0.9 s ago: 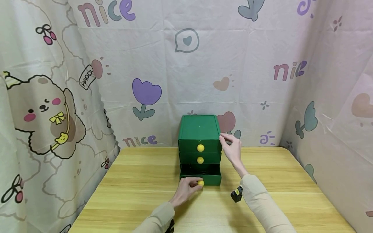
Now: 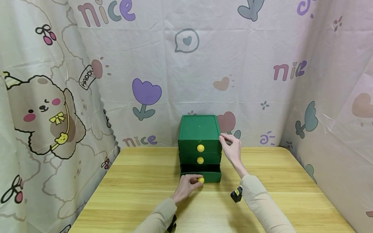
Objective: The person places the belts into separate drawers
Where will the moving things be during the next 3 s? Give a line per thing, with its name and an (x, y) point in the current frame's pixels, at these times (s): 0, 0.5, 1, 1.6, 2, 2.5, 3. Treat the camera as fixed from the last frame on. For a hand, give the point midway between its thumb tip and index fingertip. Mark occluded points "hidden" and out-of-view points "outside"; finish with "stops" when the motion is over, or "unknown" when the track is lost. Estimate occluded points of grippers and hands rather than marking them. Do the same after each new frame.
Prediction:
left hand: (200, 182) (200, 180) (200, 178) (199, 175) stops

